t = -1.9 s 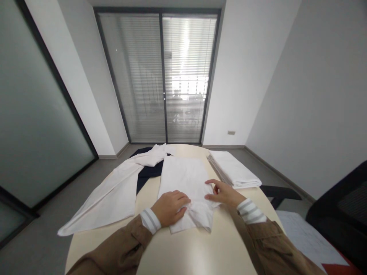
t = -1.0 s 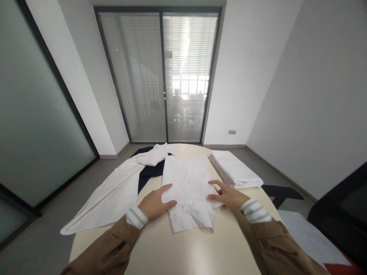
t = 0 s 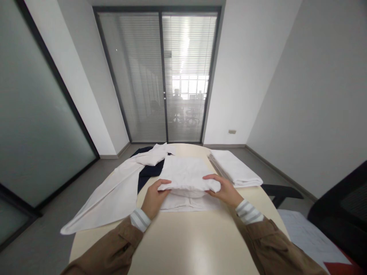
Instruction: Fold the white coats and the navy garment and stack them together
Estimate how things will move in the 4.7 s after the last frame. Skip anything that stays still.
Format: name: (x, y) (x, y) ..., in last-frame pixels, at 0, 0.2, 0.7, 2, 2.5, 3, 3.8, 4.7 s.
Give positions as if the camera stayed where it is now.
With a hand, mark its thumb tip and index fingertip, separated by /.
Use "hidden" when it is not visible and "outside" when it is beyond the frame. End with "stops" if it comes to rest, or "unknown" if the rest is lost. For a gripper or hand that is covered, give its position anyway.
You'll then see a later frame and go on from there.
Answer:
white coat: (188, 180) (188, 180) (185, 182) (186, 185) (189, 203) stops
left hand: (170, 189)/(171, 184) (167, 188)/(170, 185) (171, 198)/(175, 197) (177, 207)/(188, 196) (181, 204)/(182, 209) (182, 181)/(177, 170) (177, 175)/(175, 168) (168, 170)/(166, 164)
right hand: (206, 191)/(203, 179) (207, 188)/(204, 179) (201, 202)/(193, 188) (191, 206)/(186, 192) (193, 189)/(189, 178) (190, 184)/(187, 176) (196, 175)/(200, 169) (205, 173)/(208, 159)

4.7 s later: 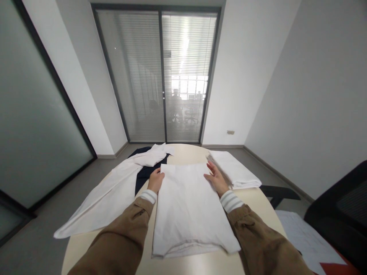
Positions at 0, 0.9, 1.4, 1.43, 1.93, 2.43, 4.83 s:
white coat: (188, 206) (187, 192) (188, 192) (188, 191) (188, 187) (186, 188) (189, 193)
left hand: (167, 171)/(164, 165) (168, 179)/(167, 172) (169, 184)/(169, 173) (169, 184)/(169, 173) (166, 175)/(164, 171) (165, 179)/(166, 171) (167, 180)/(166, 174)
right hand: (204, 174)/(207, 160) (204, 186)/(199, 172) (206, 189)/(201, 174) (206, 188)/(201, 175) (207, 184)/(203, 174) (207, 186)/(204, 175) (208, 180)/(204, 174)

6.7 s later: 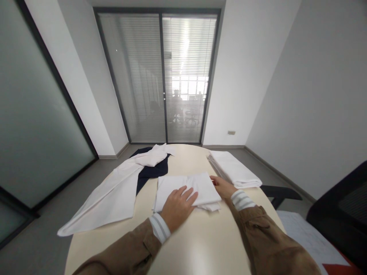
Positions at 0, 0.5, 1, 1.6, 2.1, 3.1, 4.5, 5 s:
white coat: (188, 191) (188, 191) (189, 194) (187, 193) (186, 192) (188, 193) (200, 173) (233, 154)
left hand: (194, 206)/(197, 193) (192, 205)/(204, 199) (192, 208)/(204, 203) (183, 193)/(181, 181) (172, 184)/(165, 172) (164, 173)/(163, 167) (172, 181)/(167, 172) (172, 183)/(167, 174)

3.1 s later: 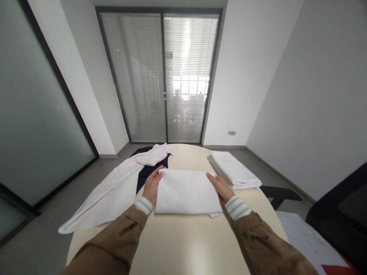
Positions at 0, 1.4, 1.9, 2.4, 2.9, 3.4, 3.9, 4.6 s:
white coat: (187, 192) (199, 173) (233, 154) (233, 158) (233, 162) stops
white coat: (115, 191) (115, 191) (115, 191) (115, 191) (115, 191) (115, 191) (114, 186) (118, 184)
left hand: (164, 172)/(162, 167) (172, 181)/(167, 172) (171, 183)/(167, 174) (171, 184)/(167, 174) (172, 185)/(169, 175) (159, 178)/(158, 170) (134, 174)/(135, 170) (142, 166)/(137, 161)
right hand: (207, 174)/(204, 177) (216, 166)/(214, 162) (244, 158)/(249, 157) unknown

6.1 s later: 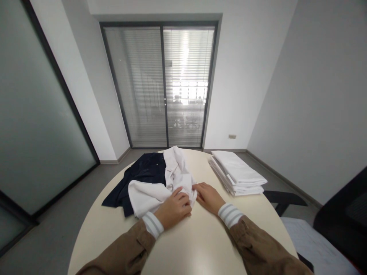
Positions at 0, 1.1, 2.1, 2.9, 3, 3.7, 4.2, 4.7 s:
white coat: (163, 189) (179, 193) (184, 199) (182, 210) (182, 210) (181, 210) (182, 209) (184, 219)
left hand: (192, 213)/(189, 212) (166, 186)/(162, 182) (171, 190)/(170, 176) (181, 191)/(180, 190) (180, 189)/(178, 192) (177, 193)/(183, 187) (174, 188)/(175, 190) (184, 197)/(181, 188)
right hand: (198, 195)/(192, 190) (211, 180)/(210, 180) (205, 188)/(206, 184) (199, 193)/(192, 179) (202, 190)/(195, 179) (192, 191)/(193, 182) (211, 178)/(210, 184) (193, 194)/(193, 193)

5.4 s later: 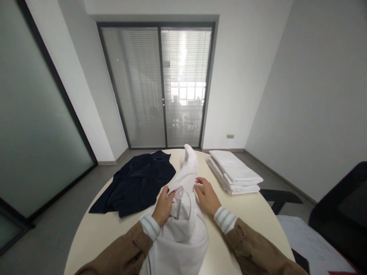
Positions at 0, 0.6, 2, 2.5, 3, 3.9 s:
white coat: (183, 218) (189, 216) (193, 218) (195, 224) (183, 210) (175, 206)
left hand: (176, 189)/(176, 189) (191, 215)/(195, 201) (180, 192)/(176, 185) (186, 199)/(182, 206) (165, 180)/(167, 172) (155, 178)/(155, 175)
right hand: (196, 186)/(195, 180) (200, 180)/(201, 170) unknown

